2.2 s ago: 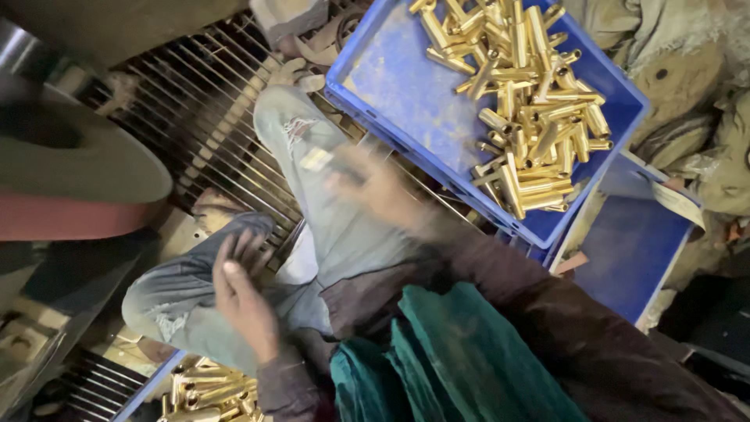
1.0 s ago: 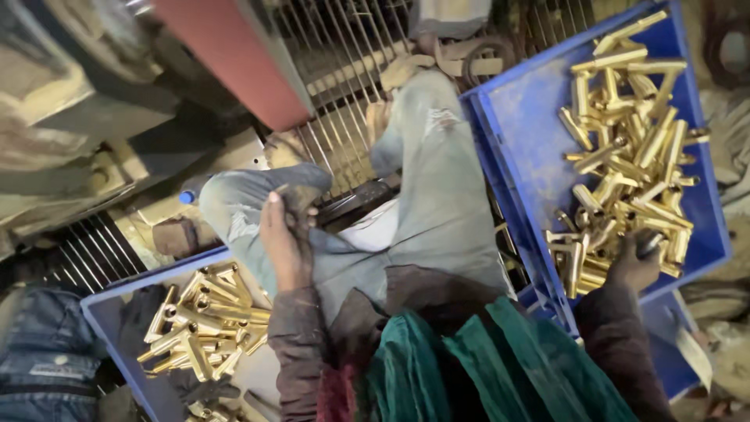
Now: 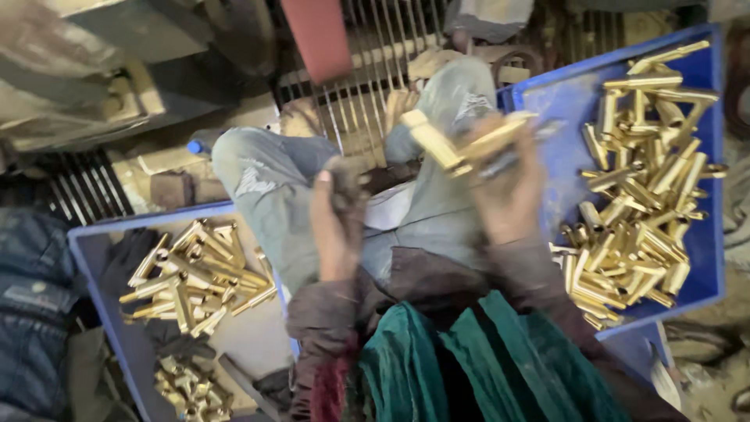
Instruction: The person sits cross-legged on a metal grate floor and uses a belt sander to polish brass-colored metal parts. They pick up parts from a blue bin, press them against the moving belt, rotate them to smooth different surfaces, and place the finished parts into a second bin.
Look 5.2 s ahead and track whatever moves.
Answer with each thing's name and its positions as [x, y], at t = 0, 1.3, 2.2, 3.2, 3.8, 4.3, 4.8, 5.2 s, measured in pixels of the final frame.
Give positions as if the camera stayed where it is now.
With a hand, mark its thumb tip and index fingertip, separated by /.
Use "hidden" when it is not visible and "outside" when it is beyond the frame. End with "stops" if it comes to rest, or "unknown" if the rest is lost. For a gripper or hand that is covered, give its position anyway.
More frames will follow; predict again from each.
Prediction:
L-shaped brass part: [457, 150] [304, 205] [364, 199] [389, 180] [363, 196] [374, 206] [375, 199] [388, 179]
dark steel holding rod: [502, 162] [367, 226] hidden hidden [403, 213] [427, 211] [422, 209] [414, 205]
worn brown pad: [342, 179] [281, 171] [368, 174] [374, 164] hidden hidden [328, 185] [314, 183]
left hand: [321, 172]/[339, 160] [252, 176]/[277, 153] [383, 179]/[369, 163] [378, 181]/[375, 152] [314, 187]/[313, 169] [329, 191]/[324, 186] [310, 180]/[331, 185] [295, 184]/[306, 165]
right hand: [529, 130]/[506, 121] [349, 236]/[358, 213] [375, 212]/[371, 200] [387, 206]/[387, 204] [379, 218]/[384, 204] [412, 214]/[419, 200] [402, 214]/[417, 204] [387, 210]/[392, 207]

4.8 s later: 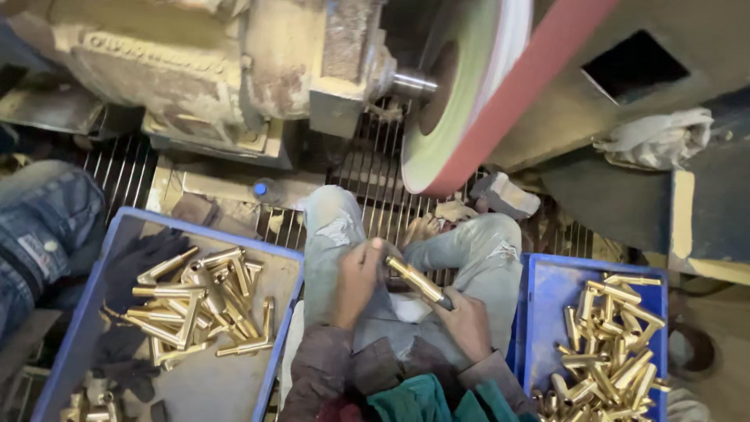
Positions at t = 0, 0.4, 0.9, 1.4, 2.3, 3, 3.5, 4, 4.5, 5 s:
L-shaped brass part: [415, 279] [430, 267] [424, 265] [422, 266] [433, 285] [426, 243] [417, 208] [413, 196] [409, 195] [409, 205]
dark steel holding rod: [445, 302] [438, 297] [429, 288] [427, 291] [382, 277] [384, 236] [375, 202] [373, 187] [372, 191] [374, 199]
worn brown pad: [387, 253] [377, 246] [401, 244] [399, 245] hidden [356, 224] [353, 191] [352, 179] [352, 183] [352, 190]
left hand: [377, 243]/[386, 254] [366, 242]/[375, 230] [405, 249]/[400, 231] [405, 249]/[401, 233] [440, 289]/[436, 261] [371, 226]/[366, 212] [365, 197]/[357, 179] [367, 179]/[361, 165] [368, 179]/[362, 174] [368, 183]/[364, 186]
right hand: [427, 301]/[441, 297] [417, 292]/[417, 292] [408, 287]/[405, 291] [407, 291]/[401, 288] [452, 277]/[445, 281] [463, 240]/[451, 242] [444, 217]/[443, 203] [440, 205]/[439, 195] [440, 205]/[437, 205] [438, 202]/[438, 206]

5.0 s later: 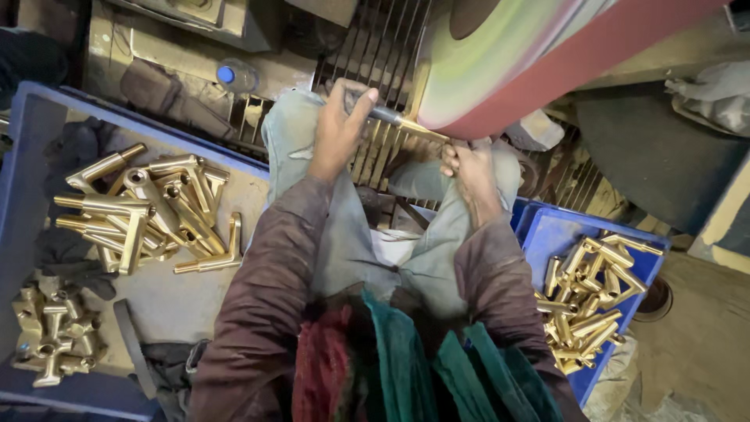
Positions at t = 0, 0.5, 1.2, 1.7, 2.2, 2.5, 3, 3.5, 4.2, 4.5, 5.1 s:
L-shaped brass part: [418, 128] [428, 128] [419, 121] [419, 119] [418, 122] [419, 145] [473, 230] [445, 192] [435, 138] [430, 125] [424, 113]
dark steel holding rod: [377, 113] [378, 116] [371, 105] [374, 108] [372, 113] [364, 136] [436, 222] [454, 193] [481, 152] [483, 143] [475, 126]
worn brown pad: [353, 97] [349, 104] [346, 95] [351, 97] [348, 105] [335, 128] [411, 226] [379, 166] [378, 111] stops
left hand: [373, 92]/[368, 95] [369, 113]/[368, 95] [364, 95]/[361, 83] [370, 95]/[367, 93] [369, 101]/[366, 98] [353, 131]/[354, 117] [417, 196]/[427, 194] [398, 164]/[393, 149] [369, 93]/[396, 115] [381, 83]/[391, 109] [378, 73]/[386, 97]
right hand: [453, 130]/[452, 135] [461, 156]/[459, 144] [446, 142]/[447, 132] [450, 138]/[444, 134] [447, 142]/[441, 135] [450, 165]/[449, 151] [422, 218]/[430, 204] [441, 211]/[452, 201] [475, 166]/[484, 145] [472, 144]/[480, 125] [470, 134]/[470, 127]

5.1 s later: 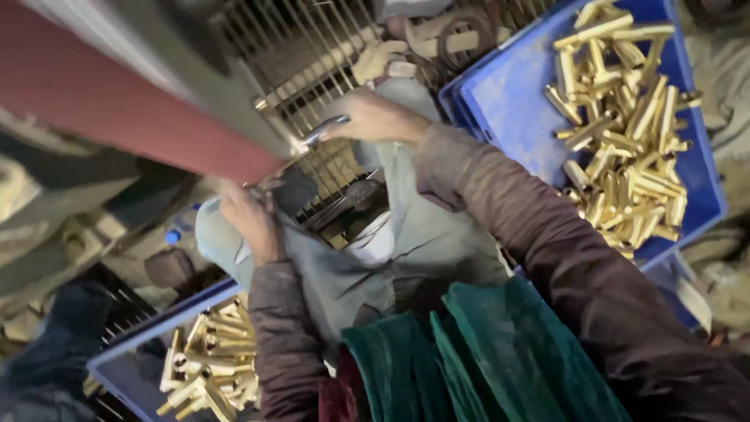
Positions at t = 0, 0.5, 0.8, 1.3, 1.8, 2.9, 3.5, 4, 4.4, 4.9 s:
L-shaped brass part: [281, 162] [288, 159] [292, 183] [340, 205] [341, 217] [288, 155] [288, 144] [320, 208] [351, 222] [352, 216]
dark steel holding rod: [325, 128] [318, 138] [335, 171] [348, 181] [362, 191] [330, 124] [326, 127] [379, 196] stops
worn brown pad: [254, 191] [261, 194] [252, 207] [277, 243] [280, 261] [254, 180] [262, 191] [257, 223] [287, 251] [293, 255]
left hand: [221, 177]/[248, 180] [226, 166]/[248, 176] [216, 184]/[250, 187] [280, 242]/[277, 231] [285, 257]/[282, 243] [231, 171]/[257, 166] [227, 172]/[253, 177] [242, 218]/[262, 217] [286, 244]/[282, 236] [295, 249]/[291, 242]
right hand: [325, 140]/[325, 129] [315, 129]/[334, 136] [341, 173]/[349, 174] [364, 199]/[359, 181] [362, 205]/[353, 185] [328, 135]/[322, 117] [324, 135]/[325, 127] [365, 207]/[368, 182] [372, 216]/[374, 193] [374, 205]/[366, 188]

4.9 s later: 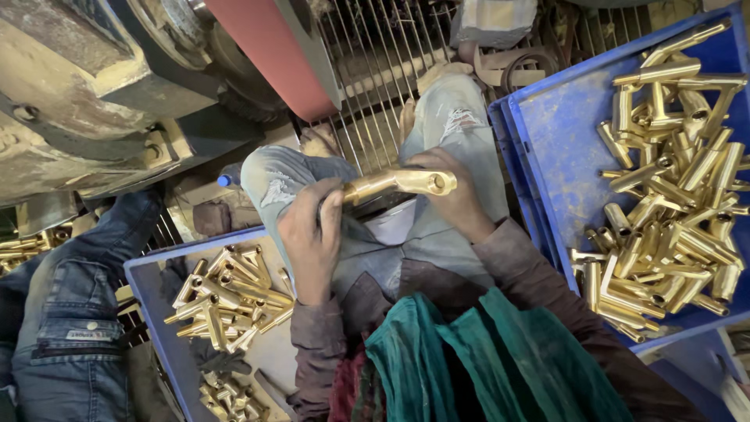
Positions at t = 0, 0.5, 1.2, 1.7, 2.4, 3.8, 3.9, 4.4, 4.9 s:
L-shaped brass part: [391, 182] [400, 192] [362, 194] [330, 180] [325, 144] [324, 146] [325, 145] [338, 145] [328, 139]
dark steel holding rod: [421, 178] [419, 177] [420, 183] [386, 165] [377, 121] [373, 126] [375, 126] [396, 120] [376, 125]
worn brown pad: [332, 197] [344, 219] [310, 205] [294, 190] [283, 146] [288, 155] stops
left hand: [336, 191]/[333, 185] [356, 211]/[345, 202] [312, 192]/[316, 195] [276, 179]/[301, 185] [270, 142]/[292, 145] [272, 148]/[297, 150] [273, 146]/[298, 147] [280, 143]/[303, 147] [273, 135]/[302, 144]
right hand: [412, 183]/[409, 163] [406, 191]/[407, 169] [411, 194]/[405, 177] [385, 179]/[378, 156] [375, 132]/[372, 109] [376, 138]/[371, 118] [373, 136]/[371, 116] [383, 117]/[382, 122] [376, 136]/[377, 116]

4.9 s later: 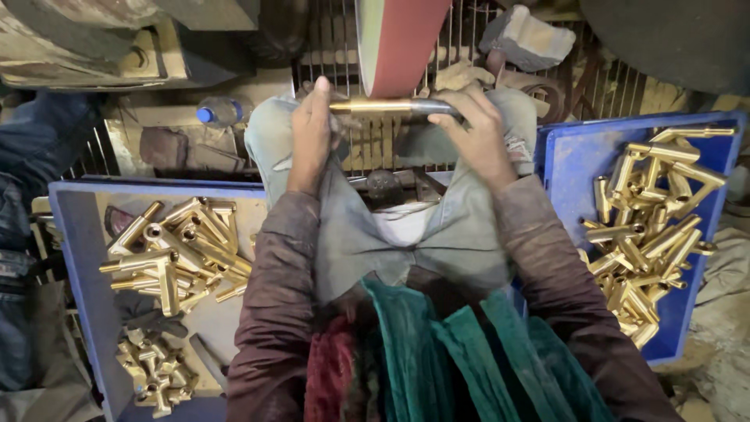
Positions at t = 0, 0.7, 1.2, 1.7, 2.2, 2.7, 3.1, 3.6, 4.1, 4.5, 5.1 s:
L-shaped brass part: [377, 105] [372, 110] [386, 109] [380, 118] [389, 113] [384, 113] [401, 124] [381, 115] [400, 129] [385, 112] [382, 119]
dark steel holding rod: [435, 107] [458, 99] [448, 108] [450, 107] [446, 111] [439, 110] [432, 111] [445, 116] [442, 113] [441, 107] [437, 112]
worn brown pad: [329, 105] [313, 98] [326, 104] [311, 100] [327, 104] [309, 96] [311, 99] [317, 103] [309, 99] [311, 93] [310, 91]
left hand: [320, 82]/[343, 102] [323, 84]/[339, 110] [323, 86]/[344, 114] [326, 89]/[344, 119] [318, 82]/[348, 110] [325, 84]/[342, 113] [320, 85]/[342, 113] [318, 91]/[339, 124] [326, 91]/[346, 120] [314, 79]/[340, 108] [313, 85]/[338, 114]
right hand: [430, 118]/[438, 98] [440, 103]/[436, 98] [441, 120]/[451, 99] [439, 115]/[440, 103] [444, 110]/[442, 109] [436, 122]/[447, 103] [442, 99]/[439, 113] [442, 130]/[450, 106] [438, 115]/[440, 99] [439, 109]/[439, 105] [438, 108]/[437, 112]

